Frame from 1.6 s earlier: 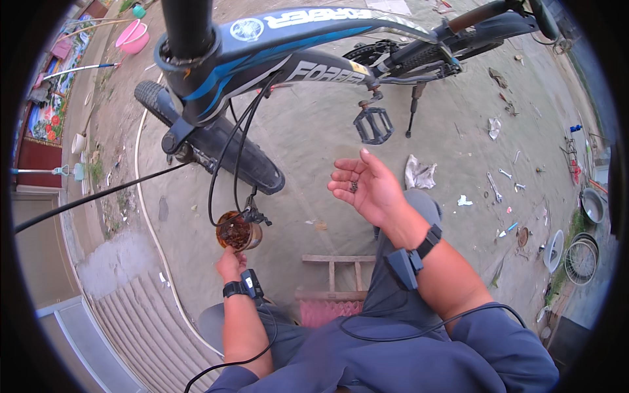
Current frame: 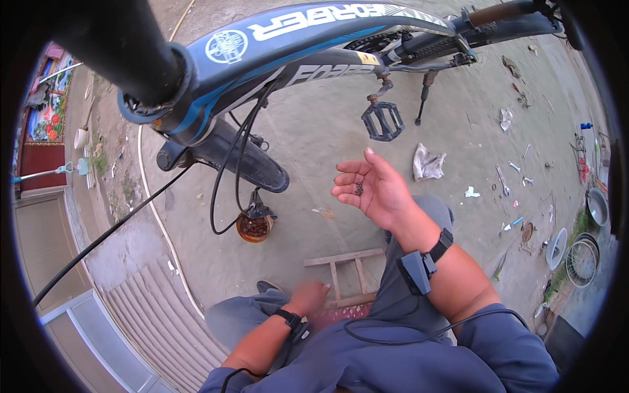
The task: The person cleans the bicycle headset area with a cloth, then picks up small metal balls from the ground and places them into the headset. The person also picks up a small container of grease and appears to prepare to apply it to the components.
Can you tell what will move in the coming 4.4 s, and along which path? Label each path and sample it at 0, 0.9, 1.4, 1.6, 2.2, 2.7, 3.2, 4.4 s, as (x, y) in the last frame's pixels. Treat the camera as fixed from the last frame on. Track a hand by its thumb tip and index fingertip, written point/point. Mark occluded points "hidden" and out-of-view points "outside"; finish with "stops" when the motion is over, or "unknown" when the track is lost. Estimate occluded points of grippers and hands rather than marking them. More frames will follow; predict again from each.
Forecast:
small metal bearing balls: (359, 189) (329, 257) (315, 289) (311, 275) (307, 270) stops
thin grease applicator stick: hidden (282, 299) (299, 313) (297, 295) (294, 289) (295, 289) (286, 281) (280, 274)
left hand: (330, 287)/(322, 290) (295, 294)/(289, 288) (308, 310)/(305, 307) (306, 291)/(304, 287) (305, 281)/(303, 277) (306, 283)/(303, 280) (295, 279)/(292, 277) (274, 275)/(282, 277)
right hand: (369, 149)/(339, 167) (368, 212)/(303, 228) (359, 258)/(291, 257) (348, 235)/(284, 243) (335, 228)/(278, 240) (331, 231)/(277, 242) (330, 230)/(276, 243) (317, 235)/(277, 247)

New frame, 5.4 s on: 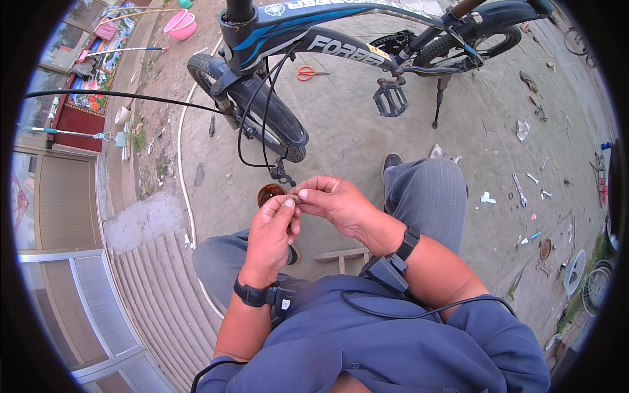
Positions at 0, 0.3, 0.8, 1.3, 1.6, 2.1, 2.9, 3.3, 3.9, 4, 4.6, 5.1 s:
thin grease applicator stick: (295, 199) (293, 199) (291, 198) (284, 199) (283, 199) (290, 194) (283, 203) (285, 205) (229, 81) (222, 53) (220, 25) (222, 24)
left hand: (289, 200)/(297, 201) (285, 198)/(295, 198) (282, 200)/(290, 197) (278, 198)/(286, 195) (276, 198)/(283, 194) (282, 195)/(289, 192) (295, 198)/(297, 192) (298, 201)/(298, 194) (229, 90)/(225, 84) (221, 59)/(216, 53) (217, 31)/(218, 23) (211, 37)/(222, 19)
right hand: (302, 191)/(295, 192) (306, 187)/(300, 189) (308, 187)/(301, 188) (309, 180)/(308, 189) (319, 175)/(313, 181) (307, 183)/(299, 187) (303, 190)/(298, 195) (304, 194)/(303, 197) stops

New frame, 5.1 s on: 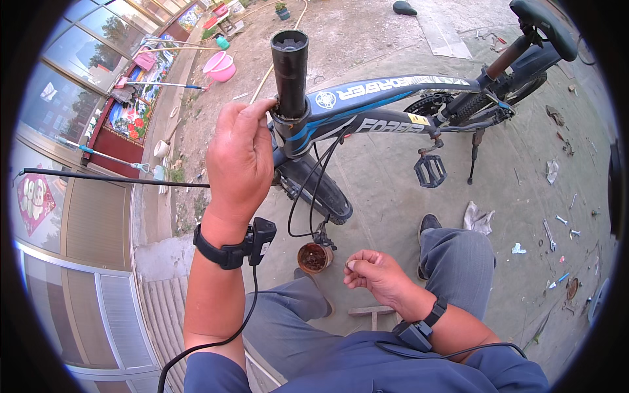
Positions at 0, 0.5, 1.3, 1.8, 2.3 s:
thin grease applicator stick: (272, 109) (274, 130) (279, 192) (282, 220) (293, 269)
left hand: (262, 122)/(272, 104) (267, 133)/(276, 112) (263, 142)/(276, 121) (285, 219)/(284, 209) (296, 269)/(297, 264)

